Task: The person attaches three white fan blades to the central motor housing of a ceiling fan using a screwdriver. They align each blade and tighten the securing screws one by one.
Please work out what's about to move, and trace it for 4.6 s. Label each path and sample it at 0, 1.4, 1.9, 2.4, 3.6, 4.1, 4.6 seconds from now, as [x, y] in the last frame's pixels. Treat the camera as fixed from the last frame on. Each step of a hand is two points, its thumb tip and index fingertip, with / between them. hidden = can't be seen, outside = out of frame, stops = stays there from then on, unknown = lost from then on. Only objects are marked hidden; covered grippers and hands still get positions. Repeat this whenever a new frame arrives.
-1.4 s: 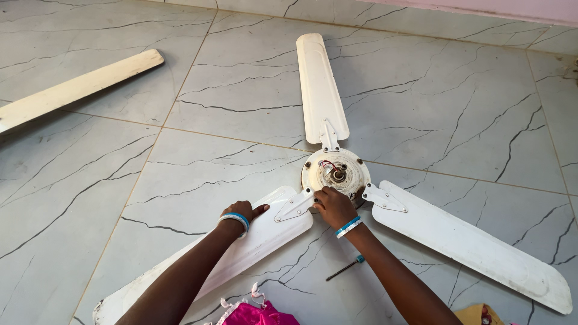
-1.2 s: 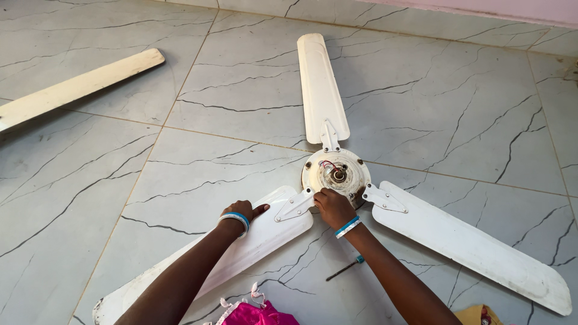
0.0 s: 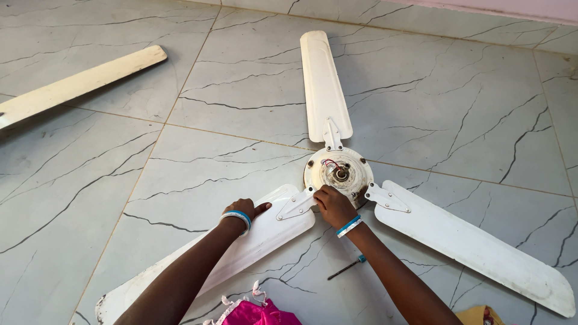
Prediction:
white fan blade: [216, 257] [215, 258] [215, 259] [213, 259] [210, 262] [206, 267] [205, 262]
right hand: [316, 200]/[316, 198] [318, 200]/[317, 197] [317, 201]/[316, 198] [321, 202]/[319, 201] [326, 205]/[326, 203] [325, 189]/[322, 185] [321, 197]/[318, 194]

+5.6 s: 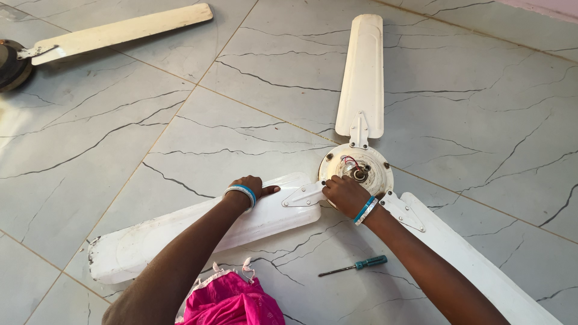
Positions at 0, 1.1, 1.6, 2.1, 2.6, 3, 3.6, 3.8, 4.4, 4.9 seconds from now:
right hand: [333, 196]/[331, 196] [336, 199]/[329, 193] [325, 195]/[329, 188] [324, 198]/[333, 193] [324, 198]/[329, 190] [318, 195]/[333, 192] [324, 196]/[333, 192] [323, 191]/[335, 195] [326, 196]/[330, 187] [326, 195]/[332, 192]

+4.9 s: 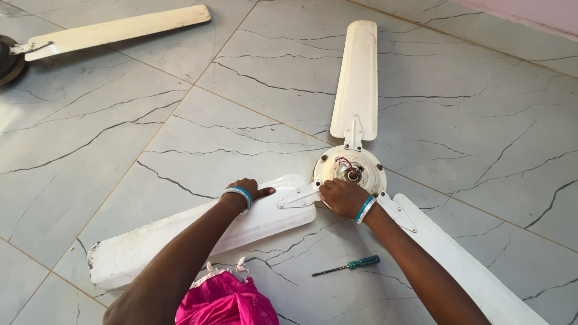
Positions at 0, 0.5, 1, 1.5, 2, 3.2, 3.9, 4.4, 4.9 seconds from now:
teal-handled screwdriver: [348, 266] [348, 266] [348, 266] [348, 266] [348, 266] [359, 264] [400, 218] [389, 213] [377, 208]
white fan blade: [206, 231] [206, 232] [207, 232] [209, 232] [218, 233] stops
left hand: [276, 190]/[249, 201] [276, 189]/[249, 200] [276, 189]/[250, 200] [275, 190]/[250, 201] [275, 192]/[251, 204] [356, 269]/[351, 252] [354, 202]/[343, 172] [344, 220]/[333, 174] [344, 225]/[333, 173]
right hand: [321, 198]/[327, 195] [320, 199]/[323, 191] [323, 185]/[332, 189] [323, 192]/[325, 188] [325, 188]/[328, 188] [367, 259]/[364, 253] [397, 204]/[401, 203] [385, 203]/[390, 203] [370, 206]/[373, 189]

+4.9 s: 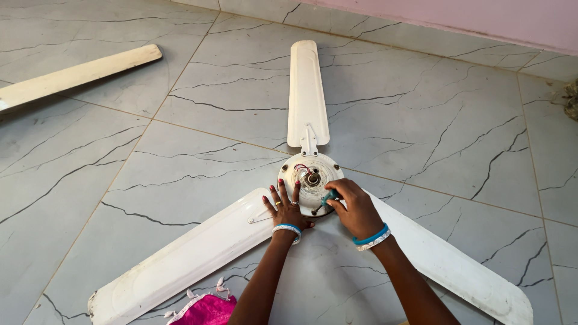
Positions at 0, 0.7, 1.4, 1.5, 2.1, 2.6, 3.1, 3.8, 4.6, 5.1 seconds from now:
teal-handled screwdriver: [326, 200] [322, 197] [328, 197] [331, 197] [353, 188] [351, 189] [352, 188] [353, 185] [354, 191] [355, 190]
right hand: [328, 202]/[328, 187] [318, 203]/[320, 188] [330, 198]/[328, 187] [333, 196]/[334, 184] [354, 186]/[356, 175] [351, 185]/[350, 177] [352, 182]/[353, 172] [353, 183]/[354, 171] [353, 187]/[365, 189] [353, 184]/[365, 180]

